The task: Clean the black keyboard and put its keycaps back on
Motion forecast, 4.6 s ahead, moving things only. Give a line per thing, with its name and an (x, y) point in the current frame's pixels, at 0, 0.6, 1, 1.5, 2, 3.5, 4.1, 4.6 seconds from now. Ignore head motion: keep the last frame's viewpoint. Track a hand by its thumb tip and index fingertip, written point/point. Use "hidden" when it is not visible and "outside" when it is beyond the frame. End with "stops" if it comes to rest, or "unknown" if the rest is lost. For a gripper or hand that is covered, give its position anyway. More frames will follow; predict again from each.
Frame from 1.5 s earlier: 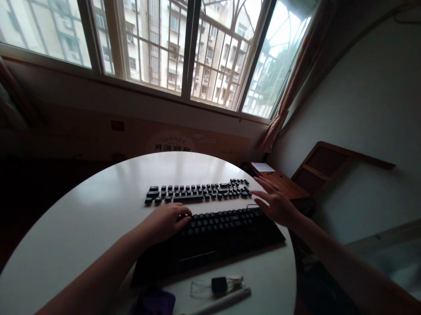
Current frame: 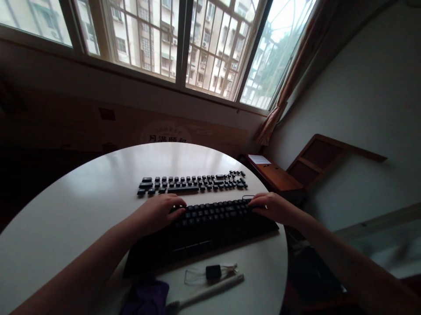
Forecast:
small black keycap: (232, 172) (232, 172) (232, 172) (232, 172) (232, 172) (256, 198) (255, 207) (254, 206)
right hand: (254, 210)/(247, 208) (253, 211)/(248, 212) (264, 222)/(245, 209) (269, 224)/(249, 210) (263, 214)/(245, 208) (258, 202)/(253, 199) (258, 211)/(252, 209) (257, 210)/(252, 212)

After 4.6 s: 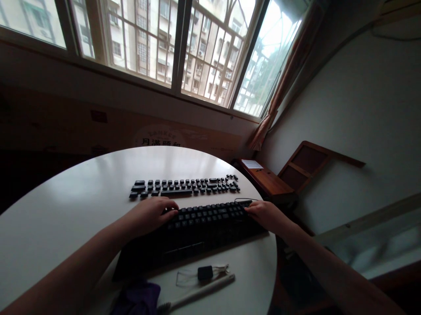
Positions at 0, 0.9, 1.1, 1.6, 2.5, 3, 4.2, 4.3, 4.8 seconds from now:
small black keycap: (228, 176) (228, 176) (228, 176) (229, 175) (231, 173) (252, 210) stops
left hand: (176, 213)/(178, 214) (176, 213)/(178, 213) (176, 212)/(178, 213) (174, 213)/(177, 214) (175, 214)/(178, 214) (181, 213)/(184, 208) (185, 217)/(188, 209) stops
right hand: (249, 213)/(244, 215) (264, 221)/(246, 212) (264, 219)/(246, 213) (236, 175)/(232, 173) (232, 175)/(230, 175) (256, 214)/(250, 212) (254, 213)/(247, 211) (254, 212)/(248, 210) (259, 215)/(246, 212)

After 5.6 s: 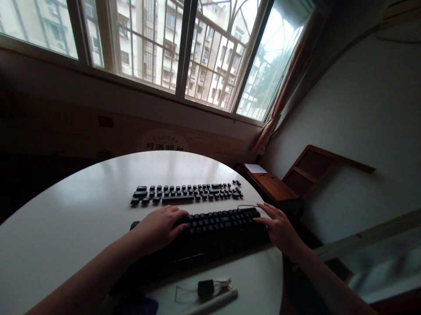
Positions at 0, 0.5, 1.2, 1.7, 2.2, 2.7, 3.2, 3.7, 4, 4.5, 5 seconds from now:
small black keycap: (234, 182) (234, 182) (238, 174) (260, 213) (259, 217) (258, 216) (258, 216) hidden hidden hidden hidden
small black keycaps: (239, 183) (239, 183) (239, 183) (239, 183) (239, 183) (239, 183) (239, 183) (239, 183) (239, 183) (239, 183) (270, 223)
right hand: (272, 227)/(252, 220) (241, 179)/(237, 177) (238, 176)/(237, 175) (263, 218)/(258, 215) (260, 220)/(256, 219) (265, 229)/(255, 219) (263, 230)/(258, 216) (257, 194)/(252, 192) (239, 179)/(241, 177) (238, 179)/(240, 178) (273, 222)/(272, 219)

